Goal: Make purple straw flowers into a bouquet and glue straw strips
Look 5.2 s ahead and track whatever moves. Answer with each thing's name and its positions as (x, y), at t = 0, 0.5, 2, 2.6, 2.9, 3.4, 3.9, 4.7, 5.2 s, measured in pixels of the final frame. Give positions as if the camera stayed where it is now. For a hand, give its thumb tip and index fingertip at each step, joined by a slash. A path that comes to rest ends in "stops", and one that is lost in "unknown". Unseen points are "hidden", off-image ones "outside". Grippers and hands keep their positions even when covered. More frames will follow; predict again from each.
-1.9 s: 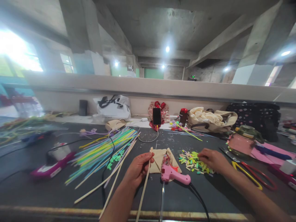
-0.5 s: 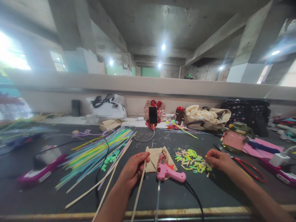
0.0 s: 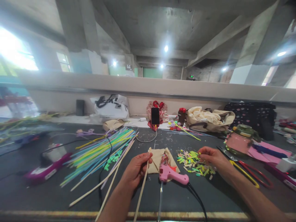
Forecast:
long cream pipe-cleaner stem: (143, 186) (143, 186) (148, 183) (147, 186) (147, 185) (147, 184) (148, 185) (148, 186) (151, 184)
short yellow pipe-cleaner piece: hidden (197, 153) hidden (164, 152) (151, 152) (150, 152) hidden hidden (152, 153)
right hand: (199, 156)/(198, 156) (197, 154)/(197, 153) (175, 153)/(173, 156) (169, 155)/(167, 158) (153, 153)/(153, 158) (152, 152)/(151, 155) (152, 151)/(153, 154) (154, 156)/(151, 158) (153, 153)/(157, 156)

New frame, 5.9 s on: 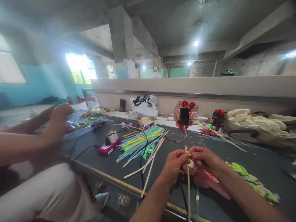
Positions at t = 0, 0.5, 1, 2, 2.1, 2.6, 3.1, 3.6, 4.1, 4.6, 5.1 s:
long cream pipe-cleaner stem: (189, 184) (187, 184) (187, 185) (180, 187) (179, 188) (176, 190) (173, 193) stops
short yellow pipe-cleaner piece: (189, 155) (188, 152) (188, 153) (195, 150) (195, 150) (198, 158) (197, 162) (195, 164) stops
left hand: (190, 154)/(188, 160) (187, 152)/(187, 160) (188, 153)/(188, 161) (189, 156)/(189, 163) (189, 157)/(190, 161) (194, 164)/(195, 171) (195, 165)/(194, 172) (195, 166)/(194, 171) (194, 165)/(195, 171) (195, 168)/(194, 170) (194, 165)/(194, 169)
right hand: (191, 155)/(191, 157) (191, 148)/(191, 154) (189, 154)/(192, 158) (196, 149)/(196, 152) (198, 149)/(198, 151) (200, 157)/(200, 159) (200, 162)/(201, 164) (198, 163)/(198, 164) stops

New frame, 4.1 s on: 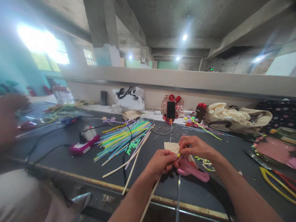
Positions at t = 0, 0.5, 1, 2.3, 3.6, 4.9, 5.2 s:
long cream pipe-cleaner stem: (155, 186) (155, 186) (156, 186) (159, 183) (158, 178) stops
short yellow pipe-cleaner piece: (179, 155) (178, 156) (178, 156) (174, 149) (171, 145) (171, 148) (172, 147)
left hand: (178, 156)/(178, 162) (178, 159)/(177, 161) (178, 157)/(177, 160) (172, 153)/(171, 156) (171, 150)/(173, 145) (175, 151)/(173, 154) (173, 150)/(170, 152)
right hand: (180, 154)/(180, 155) (180, 154)/(181, 156) (179, 153)/(180, 156) (178, 151)/(175, 149) (177, 145)/(172, 141) (174, 147)/(169, 139) (178, 138)/(175, 139)

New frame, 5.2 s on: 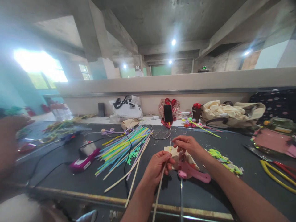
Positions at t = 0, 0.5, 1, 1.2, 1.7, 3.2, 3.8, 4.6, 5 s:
short yellow pipe-cleaner piece: (171, 152) (172, 150) hidden hidden hidden hidden (163, 147) stops
right hand: (176, 142)/(173, 143) (174, 155)/(168, 148) (227, 145)/(226, 145) (239, 158)/(241, 163) (243, 169)/(240, 170) (174, 152)/(173, 153) (174, 154)/(173, 155) (174, 155)/(176, 159) (175, 154)/(176, 159)

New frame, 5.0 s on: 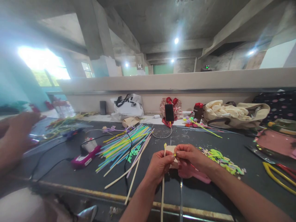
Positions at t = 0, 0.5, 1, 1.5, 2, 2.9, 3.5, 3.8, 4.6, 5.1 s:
pink hot glue gun: (191, 172) (191, 172) (191, 172) (191, 172) (187, 169) (204, 150) (202, 161) (202, 161) stops
short yellow pipe-cleaner piece: (165, 146) (164, 145) (165, 145) (166, 145) (161, 145) (164, 146) (168, 150) stops
short yellow pipe-cleaner piece: (174, 154) (173, 153) (175, 156) (174, 154) (169, 157) (173, 156) (177, 159) stops
left hand: (175, 157)/(172, 159) (174, 155)/(171, 156) (175, 156)/(173, 159) (175, 157)/(172, 159) (170, 153)/(167, 156) (173, 158)/(171, 158) (176, 165)/(173, 163) (176, 165)/(174, 164) (175, 167)/(175, 166) (177, 166)/(175, 165)
right hand: (175, 153)/(176, 158) (175, 153)/(175, 155) (175, 155)/(177, 158) (175, 155)/(176, 157) (191, 172)/(190, 168) (202, 153)/(194, 151) (208, 168)/(197, 172) (204, 167)/(195, 172) (202, 165)/(196, 175) (203, 167)/(197, 177)

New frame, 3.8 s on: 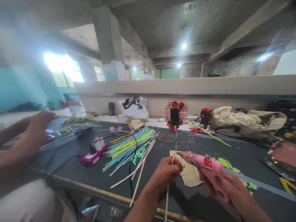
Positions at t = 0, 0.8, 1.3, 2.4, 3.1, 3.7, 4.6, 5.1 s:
pink hot glue gun: (209, 169) (207, 167) (207, 168) (208, 168) (206, 170) (209, 167) (198, 182) (198, 182)
short yellow pipe-cleaner piece: (174, 155) (174, 155) (174, 155) (174, 156) (174, 156) (174, 156) (168, 150) (174, 156)
short yellow pipe-cleaner piece: (184, 165) (184, 167) (184, 167) (185, 167) (184, 167) (185, 167) (180, 160) (182, 156)
left hand: (182, 172)/(179, 170) (180, 173)/(181, 172) (182, 172)/(181, 171) (181, 173)/(181, 172) (181, 174)/(180, 173) (182, 172)/(180, 172) (180, 163)/(176, 163) (179, 161)/(179, 165)
right hand: (212, 176)/(202, 181) (210, 173)/(203, 183) (210, 175)/(204, 186) (210, 176)/(204, 186) (208, 177)/(205, 189) (213, 173)/(203, 180) (183, 161)/(181, 161) (186, 157)/(185, 161)

